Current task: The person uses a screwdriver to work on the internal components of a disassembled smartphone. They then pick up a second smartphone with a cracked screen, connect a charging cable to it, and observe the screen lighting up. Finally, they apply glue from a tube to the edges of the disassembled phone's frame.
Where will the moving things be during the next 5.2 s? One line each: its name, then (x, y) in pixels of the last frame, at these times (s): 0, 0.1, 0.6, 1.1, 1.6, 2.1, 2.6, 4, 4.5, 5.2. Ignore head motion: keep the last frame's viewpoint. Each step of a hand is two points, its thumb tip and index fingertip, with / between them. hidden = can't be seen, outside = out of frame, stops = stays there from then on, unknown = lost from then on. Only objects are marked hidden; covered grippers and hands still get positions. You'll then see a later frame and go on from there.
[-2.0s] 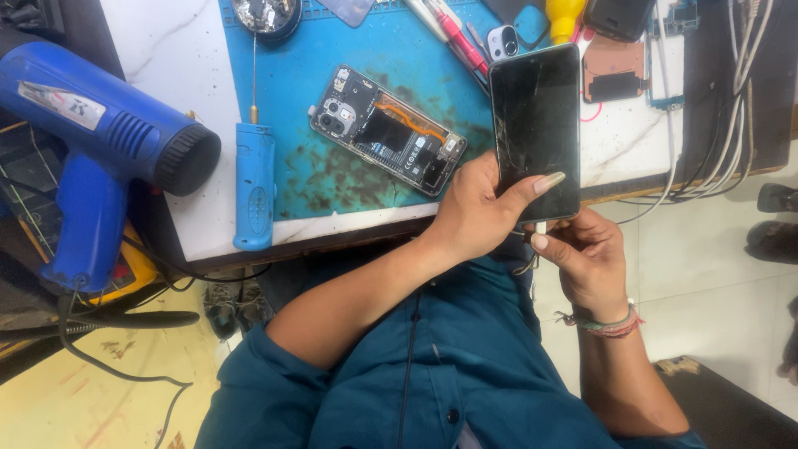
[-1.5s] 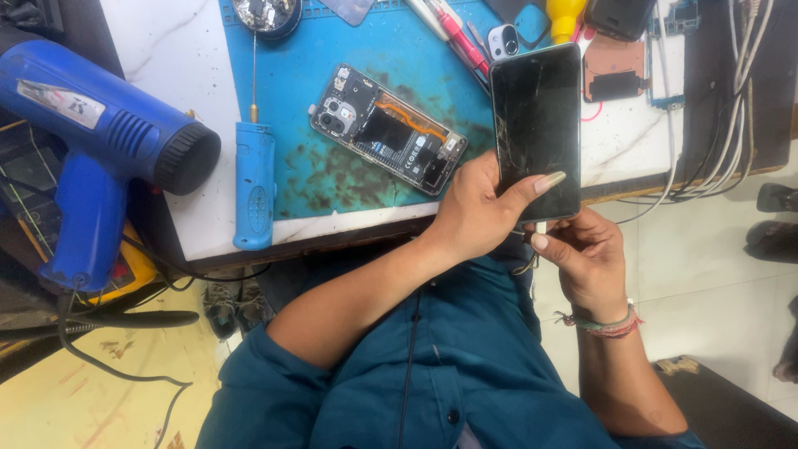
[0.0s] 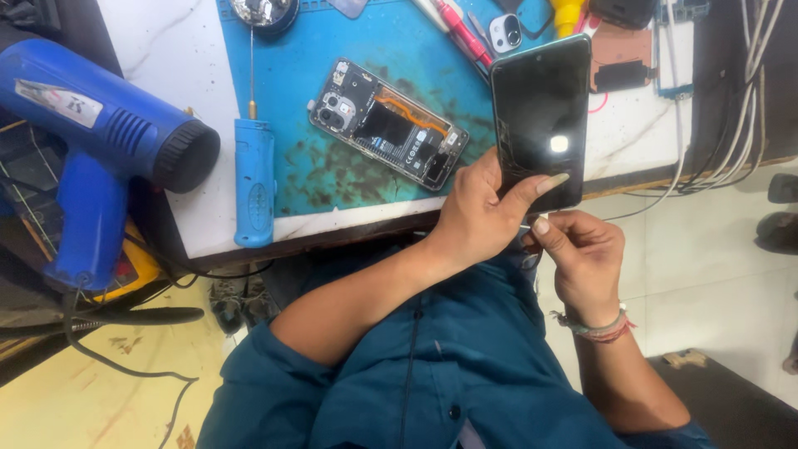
black smartphone with cracked screen: (541, 125) (545, 128) (539, 144) (521, 180) (536, 175) (528, 173) (519, 190) (580, 155) (572, 152) (574, 153)
white charging cable: (542, 218) (545, 221) (546, 269) (518, 273) (527, 268) (518, 276) (510, 276) (542, 252) stops
left hand: (546, 181)/(547, 157) (548, 182)/(549, 157) (546, 177)/(554, 162) (523, 166)/(534, 145) (530, 174)/(538, 151) (530, 181)/(543, 159) (536, 190)/(544, 176) (537, 220)/(534, 212) (537, 214)/(522, 211) (534, 214)/(516, 215)
right hand: (540, 226)/(535, 228) (548, 225)/(539, 230) (554, 225)/(540, 234) (524, 247)/(521, 259) (538, 244)/(533, 253) (530, 250)/(522, 263) (512, 252)/(513, 255) (572, 223)/(561, 225) (565, 219)/(555, 214) (555, 222)/(546, 212)

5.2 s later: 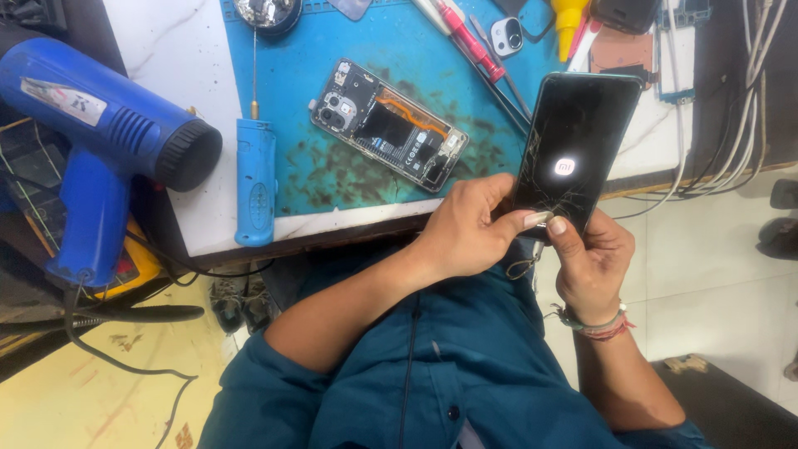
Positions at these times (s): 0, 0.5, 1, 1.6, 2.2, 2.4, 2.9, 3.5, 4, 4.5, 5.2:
black smartphone with cracked screen: (574, 153) (574, 153) (577, 156) (577, 155) (579, 153) (578, 149) (600, 133) (603, 129) (643, 101) (656, 94) (651, 94)
white charging cable: (537, 251) (536, 251) (536, 251) (536, 250) (540, 248) (544, 245) (561, 232) (565, 228) (611, 198) (635, 192) (617, 214)
left hand: (534, 215)/(516, 215) (535, 215)/(523, 211) (532, 215)/(521, 214) (535, 215)/(527, 212) (535, 214)/(532, 208) (539, 210)/(542, 197) (537, 212)/(544, 179) (538, 213)/(544, 179) (544, 219)/(544, 181) (547, 219)/(547, 182) (547, 228)/(551, 191)
right hand: (555, 223)/(546, 213) (554, 223)/(546, 215) (554, 223)/(546, 215) (555, 221)/(545, 214) (559, 220)/(549, 212) (562, 216)/(554, 209) (582, 202)/(573, 201) (587, 196)/(580, 191) (635, 161)/(622, 167) (631, 155)/(654, 154) (598, 164)/(664, 145)

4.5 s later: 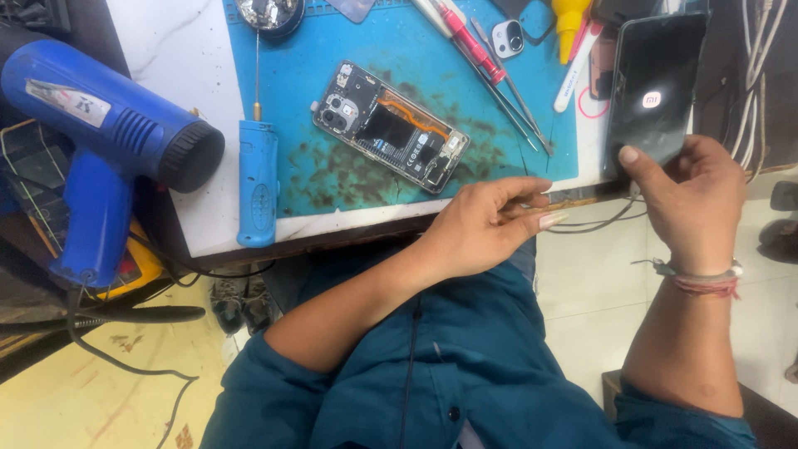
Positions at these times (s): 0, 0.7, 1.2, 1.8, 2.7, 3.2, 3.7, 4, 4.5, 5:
white charging cable: (633, 192) (616, 215) (622, 202) (628, 186) stops
blue rotary tool with metal tip: (258, 181) (258, 181) (258, 181) (258, 181) (255, 185) (377, 223) (420, 271) (467, 269) (432, 183) (418, 168)
left hand: (546, 220)/(546, 183) (546, 229)/(550, 192) (521, 244)/(530, 200) (353, 187)/(320, 154) (272, 193)/(234, 151) (323, 234)/(301, 183) (306, 240)/(303, 236) (154, 224)/(165, 216) (346, 186)/(314, 165) (359, 182)/(320, 141)
right hand: (629, 156)/(653, 155) (596, 164)/(662, 146) (582, 158)/(628, 128) (465, 117)/(479, 94) (403, 179)/(413, 142) (372, 264)/(365, 209) (418, 300)/(415, 268) (451, 295)/(444, 262) (414, 201)/(431, 156) (404, 185)/(411, 146)

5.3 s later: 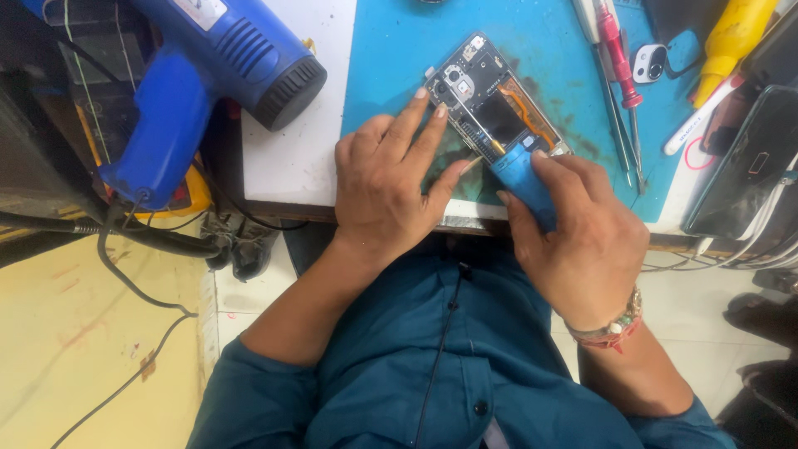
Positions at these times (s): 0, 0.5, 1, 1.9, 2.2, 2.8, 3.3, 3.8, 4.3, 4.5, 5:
blue rotary tool with metal tip: (527, 183) (520, 189) (522, 187) (524, 192) (526, 193) (526, 190) (553, 218) (564, 232) (579, 250) (583, 254) (559, 244)
right hand: (512, 197)/(541, 158) (510, 201)/(533, 162) (508, 199)/(532, 162) (514, 206)/(533, 166) (518, 208)/(536, 168) (516, 206)/(535, 166) (543, 232)/(561, 192) (549, 244)/(571, 209) (565, 259)/(589, 226) (566, 261)/(593, 230) (542, 252)/(572, 224)

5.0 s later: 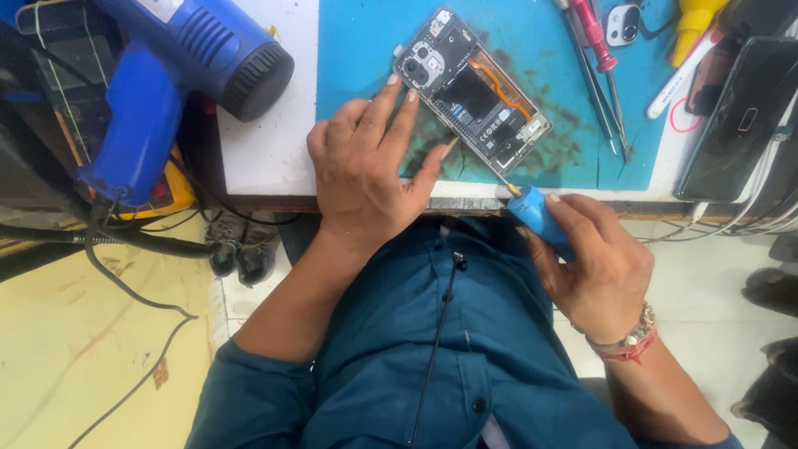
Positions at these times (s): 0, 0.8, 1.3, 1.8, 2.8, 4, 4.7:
blue rotary tool with metal tip: (541, 221) (565, 234) (572, 246) (575, 253) (603, 246) (590, 226) (579, 189)
disassembled smartphone with orange flex cable: (473, 90) (474, 91) (480, 95) (480, 90) (483, 97) (488, 91) (489, 92)
left hand: (441, 151)/(409, 98) (442, 150)/(412, 97) (457, 175)/(439, 118) (467, 182)/(458, 136) (475, 192)/(480, 148) (529, 180)/(538, 130) (530, 181)/(538, 130)
right hand: (526, 231)/(553, 199) (552, 246)/(574, 211) (555, 254)/(582, 225) (566, 263)/(587, 233) (585, 250)/(620, 225) (568, 225)/(606, 201) (560, 199)/(597, 165)

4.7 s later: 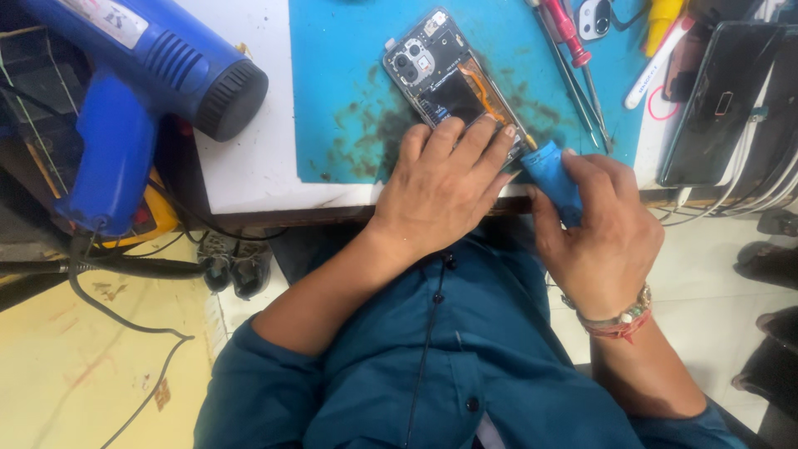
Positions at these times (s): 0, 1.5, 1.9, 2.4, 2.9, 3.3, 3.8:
blue rotary tool with metal tip: (554, 182) (527, 143) (529, 146) (534, 150) (539, 157) (542, 163) (546, 171)
left hand: (504, 177)/(508, 126) (475, 138)/(477, 70) stops
right hand: (537, 193)/(569, 156) (512, 151)/(543, 118) (513, 157)/(542, 124) (515, 160)/(547, 126) (520, 167)/(553, 136) (524, 174)/(557, 139) (528, 181)/(560, 148)

